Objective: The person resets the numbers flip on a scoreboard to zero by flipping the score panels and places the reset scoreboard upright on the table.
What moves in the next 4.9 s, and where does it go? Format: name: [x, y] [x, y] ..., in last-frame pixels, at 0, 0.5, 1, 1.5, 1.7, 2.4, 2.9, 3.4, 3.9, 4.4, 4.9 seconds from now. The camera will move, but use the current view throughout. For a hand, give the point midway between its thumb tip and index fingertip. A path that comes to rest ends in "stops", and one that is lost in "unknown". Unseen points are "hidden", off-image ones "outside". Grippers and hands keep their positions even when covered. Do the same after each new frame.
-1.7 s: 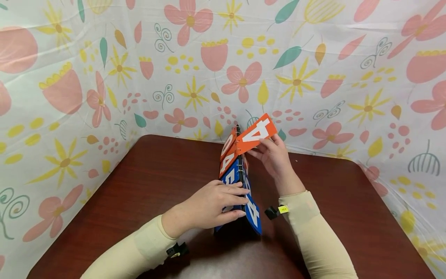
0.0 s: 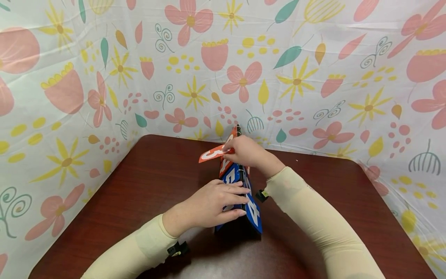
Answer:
orange score card 4/3: [214, 153] [220, 162] [222, 164] [222, 169] [228, 159] stops
right hand: [230, 155] [234, 159] [238, 161] [226, 166] [229, 157] [258, 152] [252, 162] [251, 160] [253, 160] [261, 162] [264, 158]

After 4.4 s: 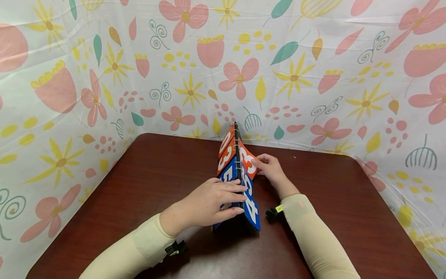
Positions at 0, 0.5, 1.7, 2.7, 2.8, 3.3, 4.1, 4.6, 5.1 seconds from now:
orange score card 3/2: [248, 161] [249, 160] [258, 148] [250, 127] [247, 127] [220, 128] [216, 161] [219, 166] [220, 167]
right hand: [259, 160] [262, 156] [278, 141] [261, 116] [255, 116] [227, 129] [226, 158] [232, 161] [222, 166]

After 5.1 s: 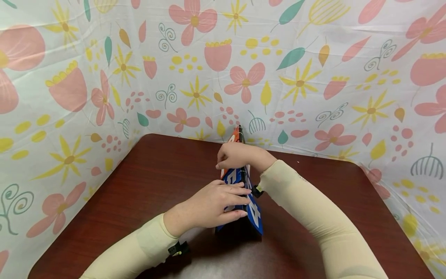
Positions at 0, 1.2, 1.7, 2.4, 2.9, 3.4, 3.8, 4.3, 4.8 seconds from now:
orange score card 3/2: [224, 170] [231, 161] stops
orange score card 2/1: hidden hidden hidden [248, 162] [251, 163] [257, 161] [259, 159] stops
right hand: [227, 169] [254, 154] [254, 159] [256, 161] [260, 164] [269, 159] [272, 157] [274, 154] [278, 152]

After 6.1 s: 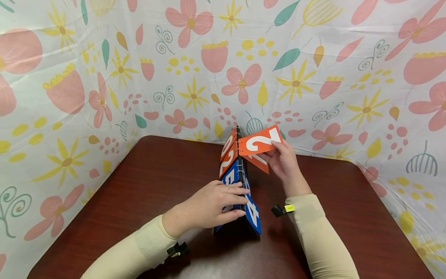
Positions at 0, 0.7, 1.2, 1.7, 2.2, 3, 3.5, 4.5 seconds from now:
orange score card 2/1: [260, 141] [230, 124] [213, 150] [216, 158] [224, 165] [227, 161] stops
orange score card 1/0: [257, 161] [249, 155] hidden hidden hidden hidden hidden [244, 161]
right hand: [278, 135] [241, 129] [229, 151] [229, 155] [228, 156] [248, 147] [250, 158] [251, 159]

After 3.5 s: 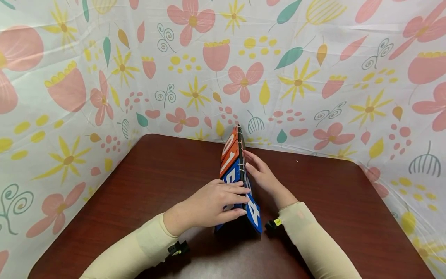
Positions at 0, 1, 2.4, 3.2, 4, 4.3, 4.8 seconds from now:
orange score card 1/0: hidden [246, 161] [262, 150] [251, 131] [215, 157] [224, 164] [225, 166]
right hand: [251, 157] [252, 158] [281, 141] [252, 132] [232, 154] [234, 158] [229, 157]

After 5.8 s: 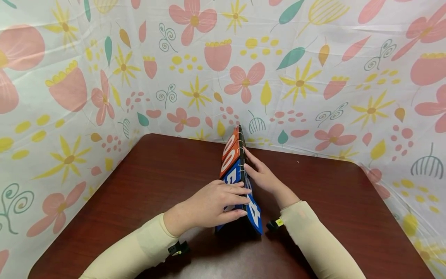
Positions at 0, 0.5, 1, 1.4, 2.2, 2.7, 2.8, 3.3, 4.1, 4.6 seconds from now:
blue score card 5: [248, 181] [249, 182] [255, 184] [257, 184] [258, 183] [258, 182] [258, 181] [258, 181] [262, 183] [262, 183]
right hand: [251, 156] [254, 164] [260, 179] [262, 180] [264, 180] [265, 171] [265, 170] [267, 172] [272, 175] [273, 175]

